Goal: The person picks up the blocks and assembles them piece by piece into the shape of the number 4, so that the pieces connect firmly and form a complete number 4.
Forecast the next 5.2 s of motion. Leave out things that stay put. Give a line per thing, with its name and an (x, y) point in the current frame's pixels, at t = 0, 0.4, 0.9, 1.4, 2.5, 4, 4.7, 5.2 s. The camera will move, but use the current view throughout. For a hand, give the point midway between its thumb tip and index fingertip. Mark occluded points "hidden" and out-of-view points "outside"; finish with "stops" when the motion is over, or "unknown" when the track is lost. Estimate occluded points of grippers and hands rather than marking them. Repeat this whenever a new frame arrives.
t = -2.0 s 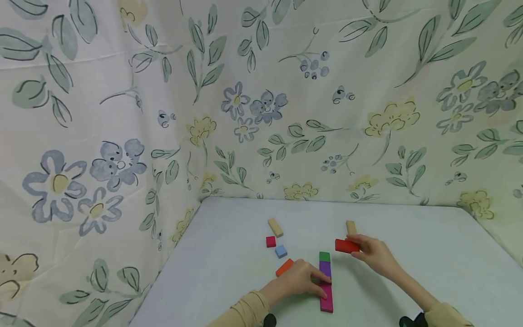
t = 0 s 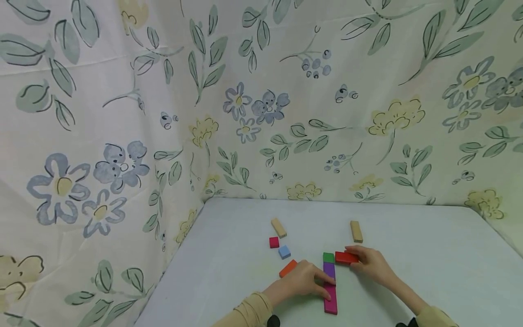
right hand: (349, 259) (349, 260) (347, 261) (347, 262) (346, 263) (349, 257) (358, 239) (365, 233)

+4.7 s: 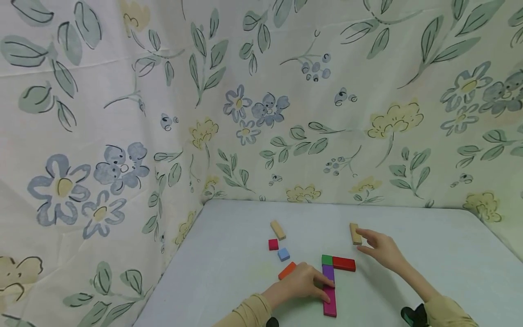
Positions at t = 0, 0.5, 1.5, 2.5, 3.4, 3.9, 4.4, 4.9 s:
natural wood rectangular block: (355, 233) (355, 233) (354, 234) (354, 234) (358, 240) (359, 232) (357, 219) (351, 213)
right hand: (358, 241) (364, 235) (361, 243) (358, 237) (363, 242) (365, 234) (362, 221) (356, 213)

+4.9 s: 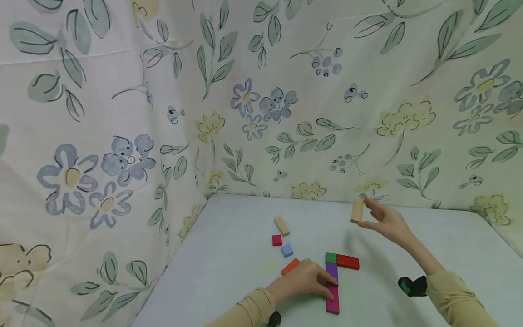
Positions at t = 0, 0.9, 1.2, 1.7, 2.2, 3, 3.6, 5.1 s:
natural wood rectangular block: (357, 212) (339, 219) (336, 225) (331, 233) (331, 238) stops
right hand: (363, 212) (343, 220) (339, 225) (335, 233) (334, 239) (333, 242) stops

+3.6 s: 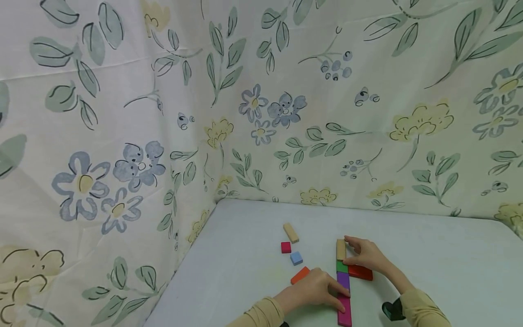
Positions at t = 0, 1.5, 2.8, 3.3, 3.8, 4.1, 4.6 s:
right hand: (343, 252) (344, 252) (359, 239) (351, 257) (347, 268) (346, 269) (345, 274)

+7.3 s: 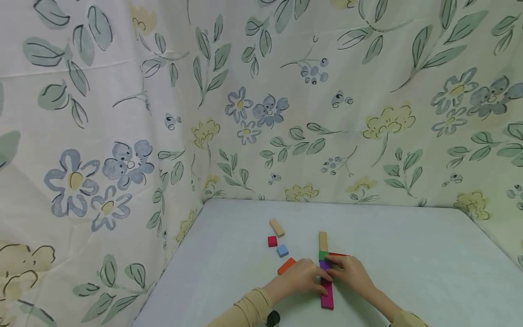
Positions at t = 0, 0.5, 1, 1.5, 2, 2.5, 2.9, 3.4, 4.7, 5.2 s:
left hand: (331, 290) (329, 284) (323, 272) (310, 260) (297, 257) (288, 267) (287, 271) (288, 273) (288, 267) (288, 258)

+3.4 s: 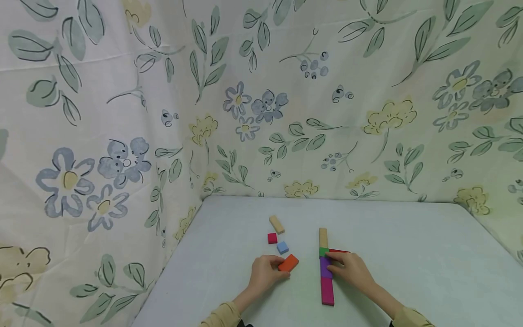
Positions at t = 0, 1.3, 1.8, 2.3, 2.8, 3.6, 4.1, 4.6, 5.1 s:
orange rectangular block: (288, 264) (289, 260) (291, 254) (295, 248) (299, 241) (303, 239) (306, 242) (308, 247) (309, 251)
left hand: (288, 270) (288, 264) (288, 256) (292, 251) (295, 244) (301, 240) (303, 243) (306, 248) (307, 251)

